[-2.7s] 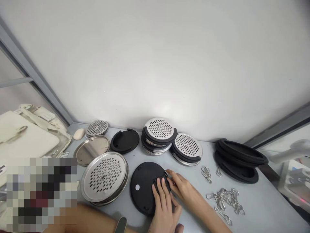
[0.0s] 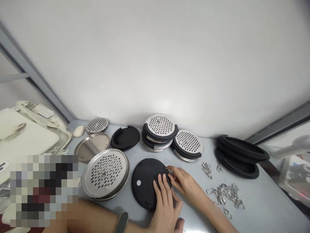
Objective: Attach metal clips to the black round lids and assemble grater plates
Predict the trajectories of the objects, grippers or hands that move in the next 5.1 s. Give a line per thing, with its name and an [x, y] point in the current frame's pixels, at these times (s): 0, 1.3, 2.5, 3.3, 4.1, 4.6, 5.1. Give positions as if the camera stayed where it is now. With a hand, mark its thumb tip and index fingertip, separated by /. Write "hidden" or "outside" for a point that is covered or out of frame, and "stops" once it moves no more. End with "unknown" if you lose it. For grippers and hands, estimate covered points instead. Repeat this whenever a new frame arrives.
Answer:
small metal clip: [168, 171] [168, 171] [168, 171] [169, 172] [171, 174] stops
right hand: [170, 176]/[166, 170] [170, 176]/[166, 171] [170, 176]/[164, 167] [170, 176]/[167, 175] [173, 181]/[167, 168] [175, 172]/[173, 165] [172, 171]/[172, 165]

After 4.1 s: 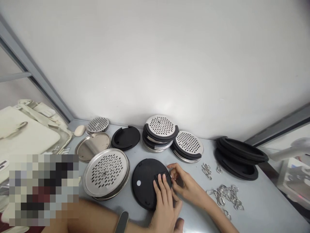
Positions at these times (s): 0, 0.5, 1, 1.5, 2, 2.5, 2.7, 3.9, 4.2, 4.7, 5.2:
right hand: [174, 181]/[168, 169] [176, 173]/[173, 166] [173, 172]/[172, 165] [172, 171]/[172, 173] [170, 170]/[172, 176] [171, 169]/[175, 177] [171, 169]/[176, 177] [169, 169]/[173, 179] [170, 169]/[172, 178] [170, 171]/[172, 179] [170, 172]/[171, 177]

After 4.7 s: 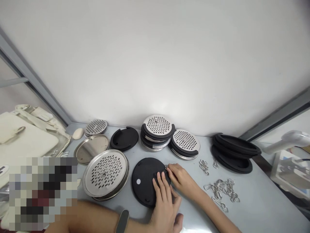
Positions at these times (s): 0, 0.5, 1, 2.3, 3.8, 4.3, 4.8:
right hand: [168, 169]/[170, 177] [169, 170]/[169, 174] [169, 170]/[165, 168] stops

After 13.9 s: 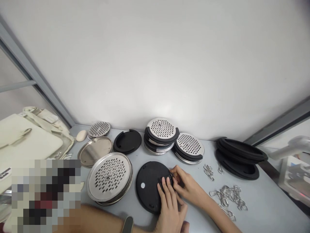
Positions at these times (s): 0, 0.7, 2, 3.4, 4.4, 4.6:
right hand: [174, 180]/[172, 177] [174, 180]/[172, 177] [174, 173]/[173, 175] [173, 180]/[174, 177] stops

